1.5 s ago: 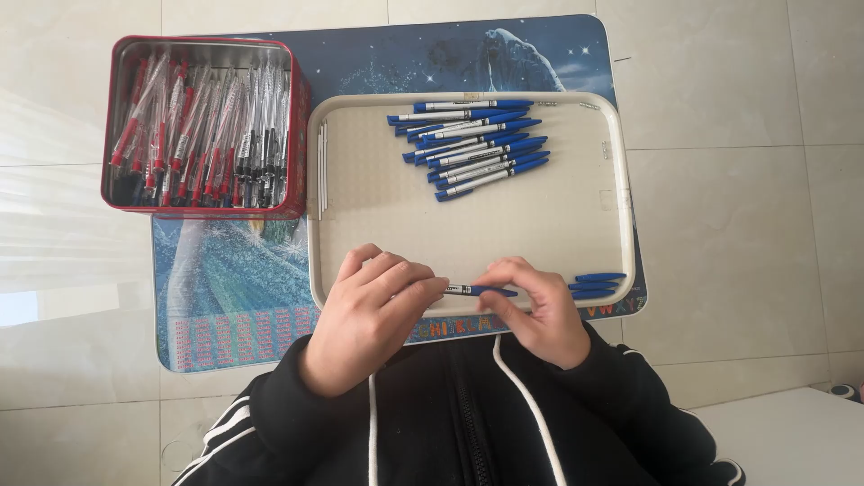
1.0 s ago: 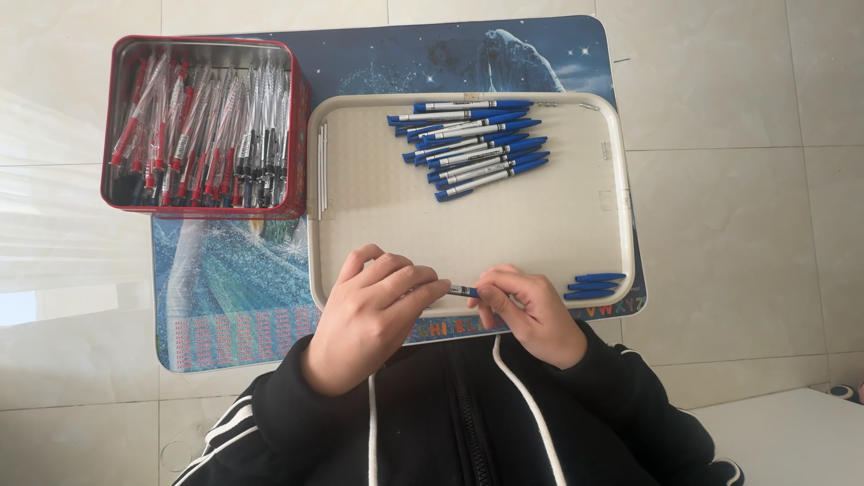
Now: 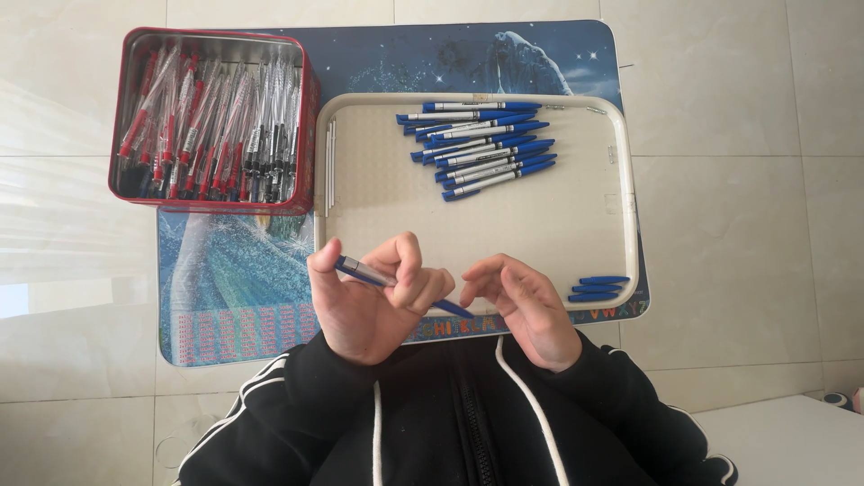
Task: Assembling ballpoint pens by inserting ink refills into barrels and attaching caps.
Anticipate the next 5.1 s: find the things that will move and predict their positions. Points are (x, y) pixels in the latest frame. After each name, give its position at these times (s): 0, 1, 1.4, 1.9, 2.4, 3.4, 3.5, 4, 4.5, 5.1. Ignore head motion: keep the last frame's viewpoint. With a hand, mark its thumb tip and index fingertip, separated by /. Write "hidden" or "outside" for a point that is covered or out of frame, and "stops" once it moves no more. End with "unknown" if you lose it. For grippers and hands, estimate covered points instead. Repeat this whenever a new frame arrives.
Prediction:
blue and white ballpoint pen: (402, 286) (388, 286) (412, 300) (486, 129) hidden hidden hidden hidden hidden hidden
white ink refill: (332, 165) (332, 165) (332, 165) (332, 165) (332, 165) (370, 238) (374, 246) (383, 237) (374, 235) (479, 306)
left hand: (329, 240)/(399, 283) (299, 243)/(380, 285) (330, 310)/(400, 327) (282, 270)/(343, 230) (310, 258)/(320, 248) (330, 261)/(314, 244) (354, 264)/(349, 254) (344, 268)/(357, 268) (345, 274)/(359, 274) (441, 321)/(440, 314)
right hand: (509, 270)/(467, 278) (519, 263)/(483, 268) (435, 290)/(423, 281) (512, 147)/(504, 141) (368, 165)/(355, 161) (331, 216)/(345, 225) (373, 237)/(373, 252) (616, 151)/(623, 151) (611, 174)/(602, 174) (534, 306)/(525, 300)

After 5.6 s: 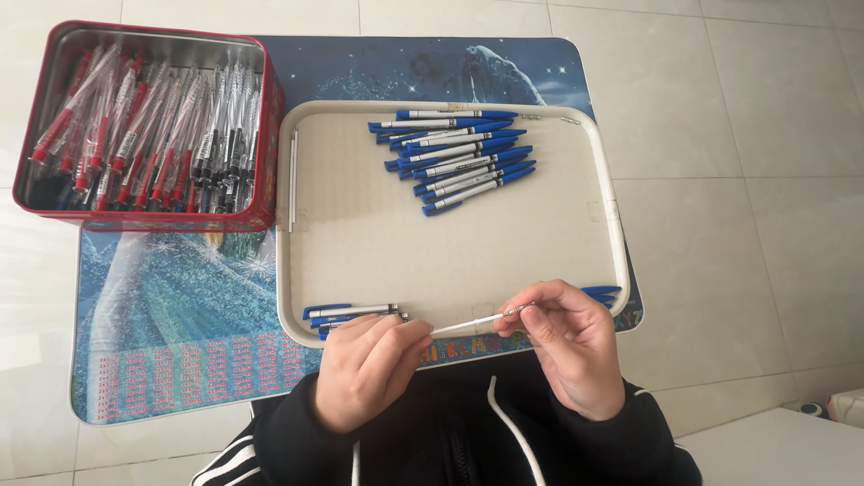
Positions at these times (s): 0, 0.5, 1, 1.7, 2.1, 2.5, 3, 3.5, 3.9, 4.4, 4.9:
white ink refill: (467, 323) (455, 329) (455, 326) (462, 323) (468, 322) (441, 330) (443, 267) (443, 271) hidden hidden hidden
small metal spring: (518, 309) (489, 321) (486, 319) (486, 317) (491, 316) hidden hidden hidden hidden hidden hidden
blue pen tip cap: (599, 289) (594, 280) (589, 272) (524, 315) (530, 308) (466, 326) (479, 271) (480, 269) (473, 286) (476, 291) (482, 291)
white pen barrel with blue clip: (351, 311) (351, 311) (351, 311) (351, 311) (351, 311) (351, 311) (360, 297) (358, 277) (397, 287) (401, 293) (408, 302)
left hand: (423, 336)/(422, 332) (429, 338)/(427, 331) (428, 333)/(424, 327) (437, 328)/(437, 322) (436, 327)/(437, 322) (449, 341)/(443, 309) (374, 302)/(376, 300) (377, 279)/(383, 274) (418, 291)/(421, 287) (419, 296)/(428, 293) (431, 305)/(434, 298)
right hand: (524, 313)/(513, 308) (558, 304)/(555, 282) (589, 280)/(584, 270) (528, 316)/(521, 309) (531, 314)/(525, 303) (465, 330)/(454, 315) (469, 280)/(458, 267) (471, 276)/(459, 264) (455, 290)/(445, 275) (467, 298)/(468, 280) (458, 298)/(462, 291)

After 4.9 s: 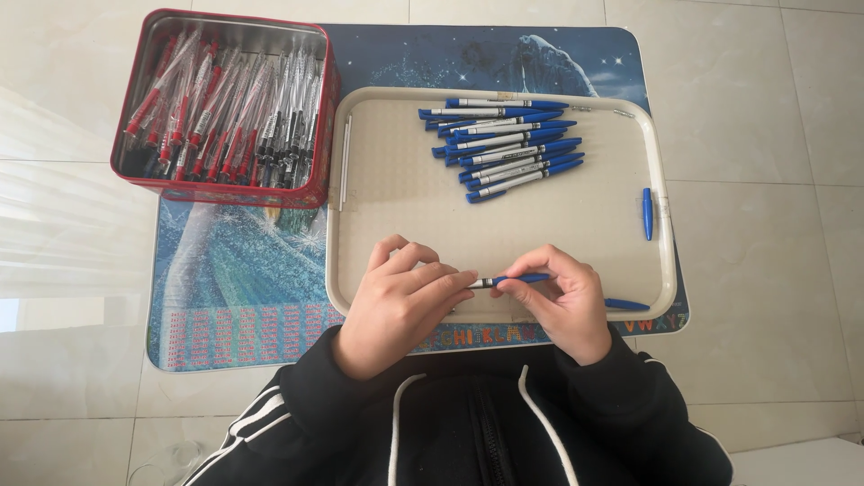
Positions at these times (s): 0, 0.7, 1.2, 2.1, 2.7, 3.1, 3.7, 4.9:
blue pen tip cap: (522, 278) (516, 282) (515, 278) (516, 284) (500, 281) (499, 282) (505, 287) (488, 323)
white pen barrel with blue clip: (448, 283) (443, 282) (442, 281) (443, 286) (432, 286) (431, 287) (435, 292) (409, 317)
left hand: (472, 287)/(475, 280) (463, 283)/(470, 283) (458, 283)/(467, 284) (472, 298)/(483, 291) (461, 290)/(474, 281) (464, 290)/(470, 286) (471, 294)/(468, 286) (327, 318)/(473, 333)
right hand: (498, 282)/(502, 276) (505, 282)/(504, 282) (509, 277)/(505, 279) (493, 282)/(487, 293) (487, 284)/(477, 273) (478, 292)/(477, 273) (492, 283)/(481, 288) (471, 327)/(470, 319)

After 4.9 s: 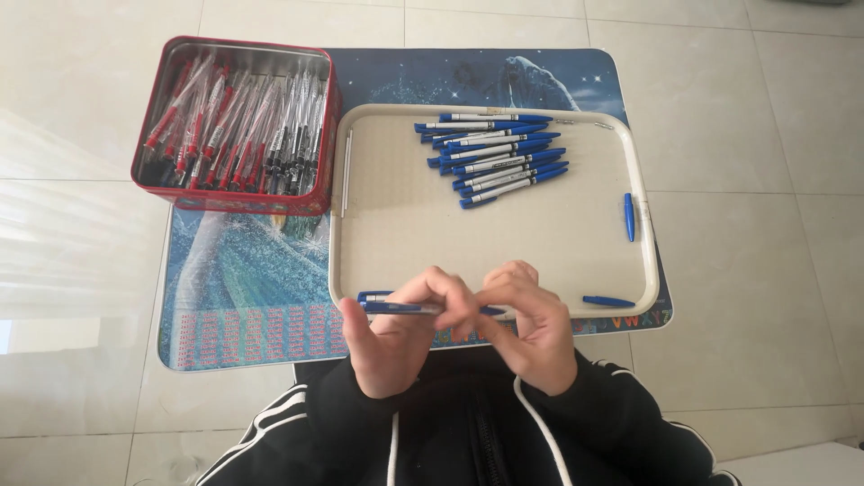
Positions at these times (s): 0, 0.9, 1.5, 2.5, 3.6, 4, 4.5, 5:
blue pen tip cap: (481, 311) (477, 304) (506, 237) hidden hidden hidden hidden hidden
white pen barrel with blue clip: (408, 308) (403, 305) (441, 241) hidden hidden hidden hidden hidden
white ink refill: (348, 169) (348, 169) (348, 169) hidden (426, 252) (405, 230) (413, 233) (486, 287)
left hand: (335, 304)/(466, 319) (333, 292)/(432, 303) (387, 287)/(393, 253) (355, 272)/(370, 271) (385, 266)/(402, 267) (371, 260)/(382, 248) (373, 262)/(385, 255) (441, 287)/(448, 278)
right hand: (466, 317)/(464, 310) (462, 313)/(460, 298) (490, 242)/(485, 235) (364, 171)/(356, 173) (471, 252)/(468, 250) (604, 133)/(606, 132) (617, 142)/(608, 150) (556, 273)/(534, 272)

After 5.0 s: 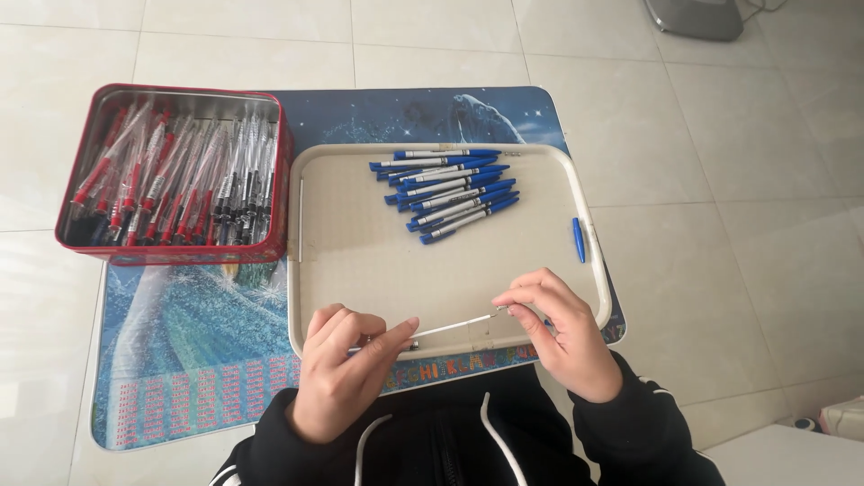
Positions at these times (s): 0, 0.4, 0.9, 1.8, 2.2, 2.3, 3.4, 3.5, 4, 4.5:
blue pen tip cap: (570, 324) (569, 322) (568, 320) (523, 311) (516, 317) (508, 319) (494, 285) (493, 286) (477, 302) (477, 303)
white ink refill: (450, 327) (452, 325) (456, 327) (457, 321) (463, 322) (459, 324) (464, 284) (463, 285) hidden hidden
small metal spring: (501, 311) (492, 318) (484, 324) (484, 320) (485, 321) (480, 323) hidden hidden hidden hidden
white pen barrel with blue clip: (378, 346) (378, 346) hidden hidden hidden hidden (371, 297) (368, 295) (406, 304) (405, 306)
left hand: (404, 332)/(411, 323) (409, 330)/(415, 321) (408, 330)/(416, 324) (412, 327)/(419, 321) (412, 327)/(423, 321) (416, 328)/(424, 321) (390, 300)/(396, 290) (385, 296)/(392, 289) (428, 306)/(434, 302) (425, 309)/(431, 303)
right hand: (516, 306)/(495, 306) (511, 315)/(488, 315) (568, 320)/(568, 295) (522, 316)/(522, 310) (516, 323)/(518, 315) (507, 325)/(507, 316) (492, 289)/(476, 282) (491, 289)/(475, 282) (473, 308)/(460, 292) (471, 309)/(457, 294)

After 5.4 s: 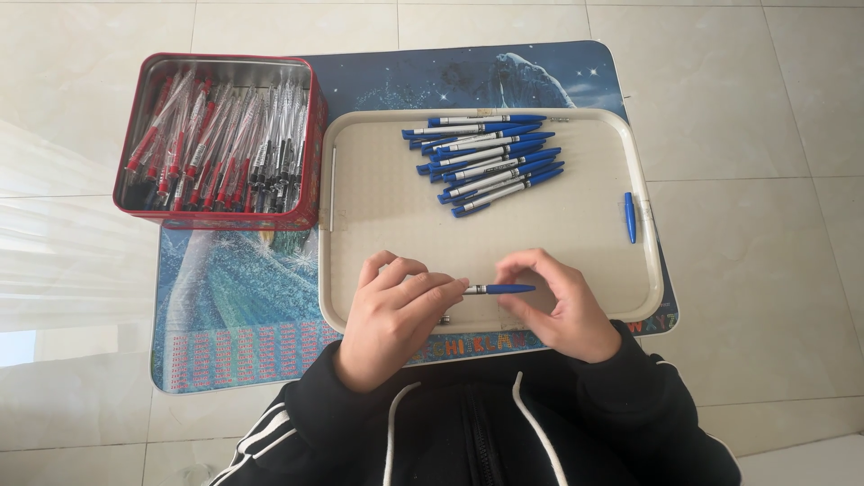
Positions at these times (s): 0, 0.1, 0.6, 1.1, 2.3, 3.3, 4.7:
blue pen tip cap: (510, 289) (512, 287) (512, 291) (512, 291) (515, 296) (438, 335) hidden
white pen barrel with blue clip: (440, 290) (440, 291) (442, 291) (442, 294) (447, 299) (349, 326) (473, 156)
left hand: (457, 294)/(466, 288) (459, 296)/(467, 288) (459, 296)/(468, 291) (456, 297)/(470, 293) (456, 312)/(468, 302) (266, 299)/(366, 318) (274, 342)/(303, 276)
right hand: (504, 295)/(494, 278) (507, 290)/(495, 286) (493, 305)/(487, 287) (496, 294)/(490, 291) (498, 296)/(488, 296) (491, 330)/(476, 292) (509, 153)/(502, 153)

